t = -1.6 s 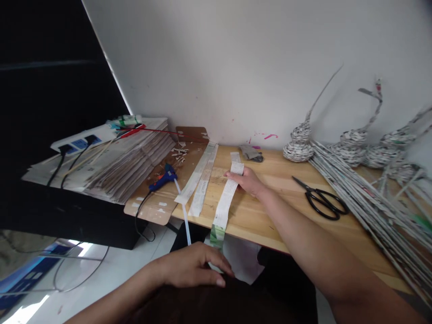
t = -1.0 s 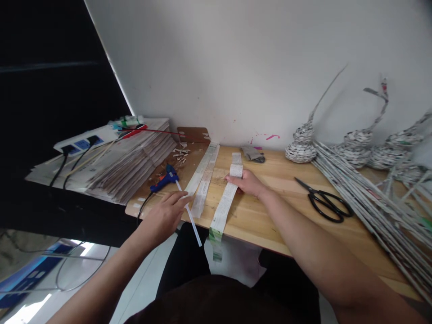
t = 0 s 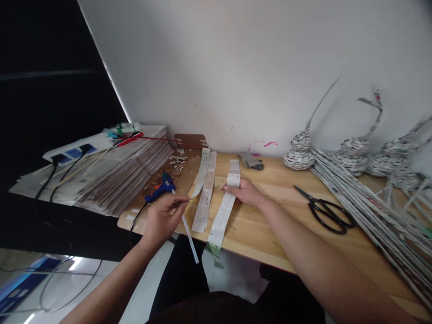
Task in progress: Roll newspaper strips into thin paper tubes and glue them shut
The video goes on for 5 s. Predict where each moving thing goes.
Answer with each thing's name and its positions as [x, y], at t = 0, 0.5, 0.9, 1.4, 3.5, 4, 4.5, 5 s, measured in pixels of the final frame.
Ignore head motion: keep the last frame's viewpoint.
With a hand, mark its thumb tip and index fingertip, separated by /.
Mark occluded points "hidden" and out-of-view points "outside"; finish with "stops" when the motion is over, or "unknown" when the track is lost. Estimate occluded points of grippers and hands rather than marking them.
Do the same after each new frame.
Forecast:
pale newspaper strip: [201, 175] [209, 174] [207, 181] [202, 175] [203, 165] stops
newspaper strip with reddish print: [206, 194] [206, 194] [206, 194] [181, 222] hidden hidden hidden hidden
left hand: [187, 205]/[189, 201] [190, 196]/[190, 194] [212, 209]/[215, 204] [199, 192]/[206, 184] [250, 147]/[249, 147] [229, 160]/[229, 178] [231, 162]/[233, 160] [241, 170]/[246, 170]
right hand: [223, 189]/[225, 192] [223, 189]/[224, 192] [223, 189]/[223, 192] [223, 189]/[226, 194] [223, 193]/[225, 196] [218, 201]/[223, 203] [238, 169]/[234, 191] [246, 159]/[246, 162]

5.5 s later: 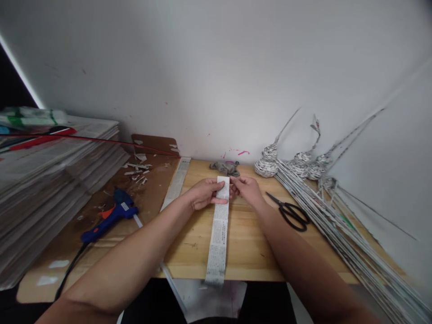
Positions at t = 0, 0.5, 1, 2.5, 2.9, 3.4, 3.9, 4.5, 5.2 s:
newspaper strip with green end: [219, 229] [218, 229] [215, 227] stops

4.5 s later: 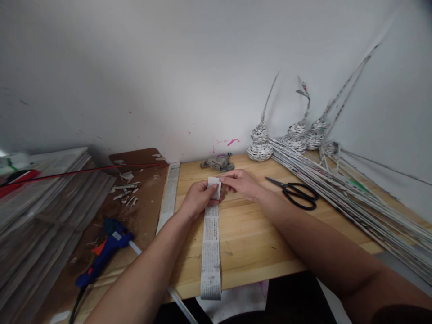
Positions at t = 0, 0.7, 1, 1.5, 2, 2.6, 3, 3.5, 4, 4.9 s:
right hand: [217, 180]/[216, 182] [218, 177]/[223, 180] [220, 172]/[225, 182] [218, 182]/[217, 183] [216, 182]/[217, 182] [215, 180]/[219, 184] [217, 178]/[220, 183] [216, 181]/[218, 185] [215, 181]/[218, 181] [215, 183]/[216, 183]

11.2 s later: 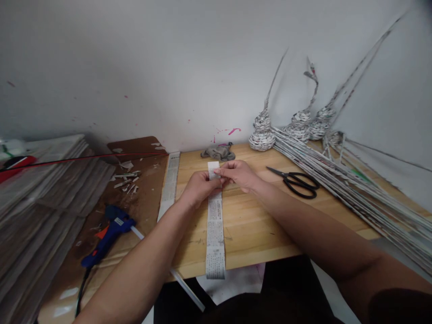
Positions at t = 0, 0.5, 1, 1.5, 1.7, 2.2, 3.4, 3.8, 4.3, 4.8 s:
right hand: [212, 170]/[222, 173] [214, 172]/[223, 171] [224, 151]/[226, 155] [218, 154]/[218, 155] [220, 160]/[217, 167] [214, 170]/[216, 176] [213, 171]/[221, 173] [213, 167]/[222, 170] [216, 171]/[217, 174] [214, 172]/[219, 173]

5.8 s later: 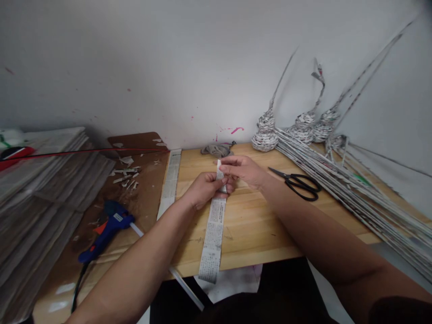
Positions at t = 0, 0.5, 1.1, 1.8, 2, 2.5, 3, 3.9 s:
left hand: [233, 178]/[232, 183] [234, 179]/[235, 184] [235, 180]/[236, 185] [233, 178]/[236, 185] [235, 179]/[237, 185] [239, 181]/[240, 189] [238, 182]/[239, 189] [236, 176]/[236, 184]
right hand: [219, 169]/[215, 165] [218, 172]/[222, 174] [218, 173]/[227, 172] [218, 171]/[222, 175] [219, 170]/[225, 173] [217, 168]/[227, 169] [218, 166]/[226, 170] [218, 170]/[217, 174]

